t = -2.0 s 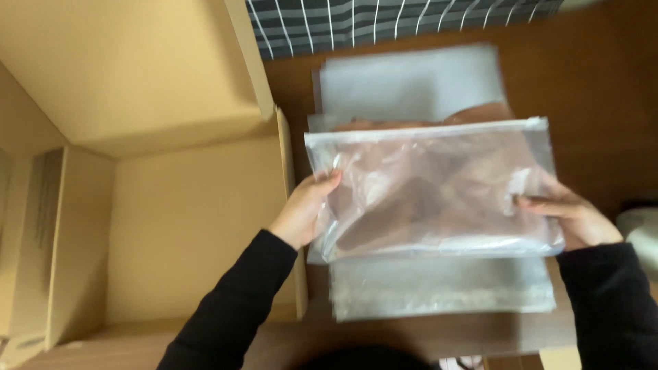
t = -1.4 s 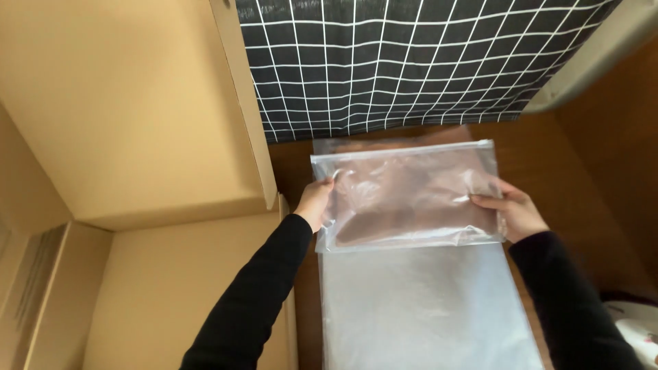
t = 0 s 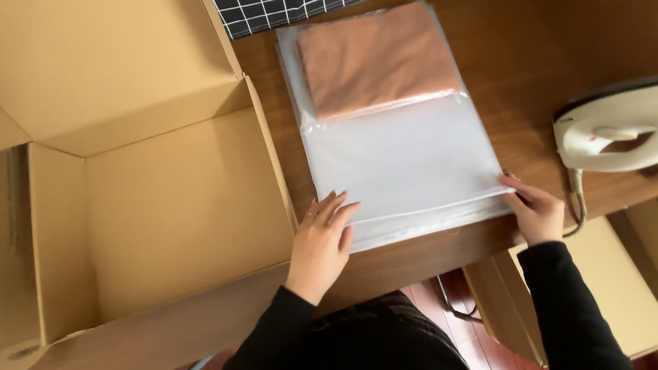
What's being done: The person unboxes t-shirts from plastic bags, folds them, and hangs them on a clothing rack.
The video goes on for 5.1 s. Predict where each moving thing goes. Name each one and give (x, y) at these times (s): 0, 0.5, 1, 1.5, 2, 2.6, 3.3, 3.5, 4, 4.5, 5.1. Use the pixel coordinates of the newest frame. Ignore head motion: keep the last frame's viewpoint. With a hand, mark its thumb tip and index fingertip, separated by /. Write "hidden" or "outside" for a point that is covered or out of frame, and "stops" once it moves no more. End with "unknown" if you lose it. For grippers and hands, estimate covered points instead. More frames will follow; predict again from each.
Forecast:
clear plastic zip bag: (391, 123) (383, 126) (358, 135) (353, 138) (350, 131) (356, 130) (365, 131) (366, 131) (381, 130) (391, 139) (396, 157)
left hand: (348, 224)/(358, 210) (412, 226)/(425, 206) (487, 210)/(485, 182) (496, 198)/(501, 182) (490, 191)/(482, 193) (417, 205)/(416, 205) (349, 240)/(337, 235) (381, 230)/(363, 217) (385, 204)/(386, 204) (384, 210)/(382, 209) (322, 56)/(310, 37)
right hand: (506, 195)/(506, 178) (502, 195)/(499, 181) (498, 198)/(494, 185) (497, 196)/(494, 186) (498, 187)/(495, 189) (507, 184)/(507, 190) (514, 181)/(513, 184) (516, 182)/(514, 184) (482, 215)/(465, 200) (387, 106)/(384, 108) (385, 105)/(385, 113)

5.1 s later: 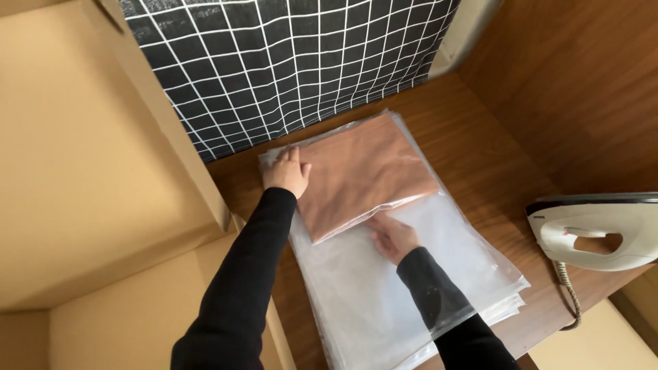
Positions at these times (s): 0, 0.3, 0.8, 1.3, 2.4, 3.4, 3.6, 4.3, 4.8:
brown t-shirt: (362, 175) (366, 187) (403, 284) (399, 296) outside (386, 241) (373, 227) (386, 238) (386, 238)
clear plastic zip bag: (386, 234) (386, 239) (367, 235) (352, 230) (354, 222) (354, 222) (354, 222) (347, 220) (358, 229)
left hand: (309, 165)/(294, 147) (312, 157)/(288, 151) (334, 171)/(287, 148) (391, 207)/(389, 183) (455, 298)/(438, 258) (359, 269)/(325, 233) (339, 228)/(310, 207) (286, 181)/(266, 165) (329, 288)/(303, 266)
right hand: (376, 211)/(376, 214) (382, 227)/(381, 225) (442, 337)/(435, 335) (441, 319)/(434, 321) outside (436, 220)/(434, 192) (412, 166)/(408, 142) (394, 142)/(388, 124) (433, 208)/(424, 188)

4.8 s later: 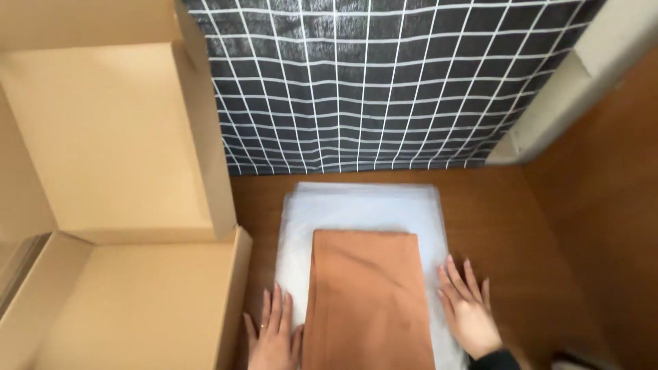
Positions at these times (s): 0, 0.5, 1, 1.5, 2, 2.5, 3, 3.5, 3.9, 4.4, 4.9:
brown t-shirt: (367, 303) (367, 303) (367, 303) (367, 303) (367, 303) (367, 303) (367, 303) (375, 310) (356, 323) outside outside
clear plastic zip bag: (365, 283) (381, 297) (375, 307) (361, 329) (345, 343) (343, 332) (351, 326) (347, 364) (347, 364) (347, 364) hidden
left hand: (303, 326)/(288, 294) outside outside outside outside outside outside (322, 329)/(304, 310) outside/(299, 329) outside unknown
right hand: (442, 294)/(439, 270) outside outside outside outside outside outside (423, 321)/(436, 309) (378, 309)/(368, 301) outside unknown

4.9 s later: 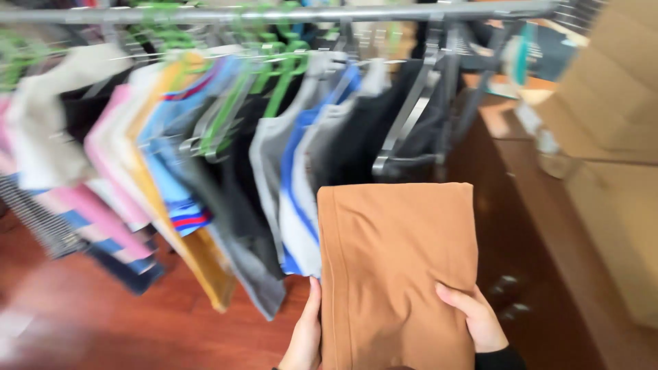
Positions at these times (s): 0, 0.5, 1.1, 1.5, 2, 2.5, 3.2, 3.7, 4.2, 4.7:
brown t-shirt: (398, 277) (257, 296) (195, 339) (187, 322) (221, 270) (181, 272) (126, 313) (111, 306) (149, 284) (171, 275)
left hand: (318, 278)/(359, 282) (201, 336)/(232, 319) (179, 313)/(191, 313) (185, 301)/(192, 302) (238, 365)/(225, 365) (178, 323)/(164, 286) (109, 278)/(121, 270) (114, 308)/(96, 293) (103, 279)/(100, 266) (123, 235)/(145, 227)
right hand: (438, 287)/(432, 262) (298, 273)/(293, 262) (247, 313)/(223, 276) (228, 292)/(205, 296) (215, 202)/(207, 207) (208, 203)/(199, 205) (148, 262)/(146, 210) (147, 252)/(150, 249) (182, 236)/(191, 243) (183, 241)/(180, 241)

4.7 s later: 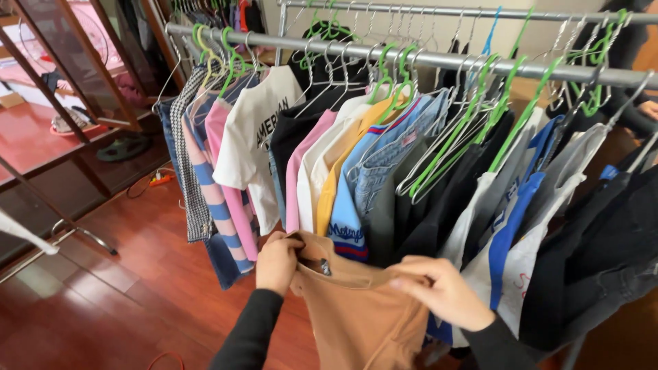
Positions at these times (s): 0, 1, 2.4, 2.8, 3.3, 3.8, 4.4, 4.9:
brown t-shirt: (360, 313) (324, 286) (318, 327) (292, 346) (271, 308) (303, 327) (282, 344) (309, 350)
green plastic hanger: (452, 142) (467, 129) (433, 330) (378, 335) (328, 304) (360, 306) (334, 279) (343, 306)
left hand: (288, 248)/(303, 243) (296, 223)/(302, 217) (286, 275)/(295, 266) (274, 289)/(281, 281) (285, 299)/(292, 276) (291, 284)/(269, 288) (259, 280)/(239, 292) (276, 314)/(257, 314)
right hand: (390, 284)/(380, 281) (443, 171)/(466, 152) outside outside (363, 349)/(352, 352) (457, 321)/(420, 341) (372, 366)/(377, 338) (401, 312)/(403, 311)

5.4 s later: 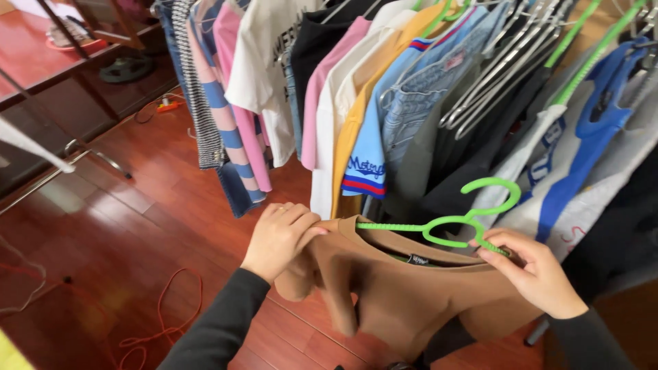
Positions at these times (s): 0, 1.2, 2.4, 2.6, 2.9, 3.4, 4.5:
brown t-shirt: (401, 293) (458, 308) (537, 139) (541, 133) (530, 148) (521, 204) hidden
green plastic hanger: (452, 234) (515, 285) (637, 48) (643, 49) (643, 49) (643, 49) hidden
left hand: (326, 228)/(314, 226) (603, 152)/(612, 115) (585, 130)/(569, 133) (563, 170)/(559, 140) (501, 208)/(506, 193) (438, 328)/(436, 320) outside
right hand: (483, 256)/(480, 254) (508, 334)/(495, 337) (605, 69)/(594, 76) (572, 98)/(589, 84) (507, 195)/(519, 181) (509, 326)/(500, 313) outside

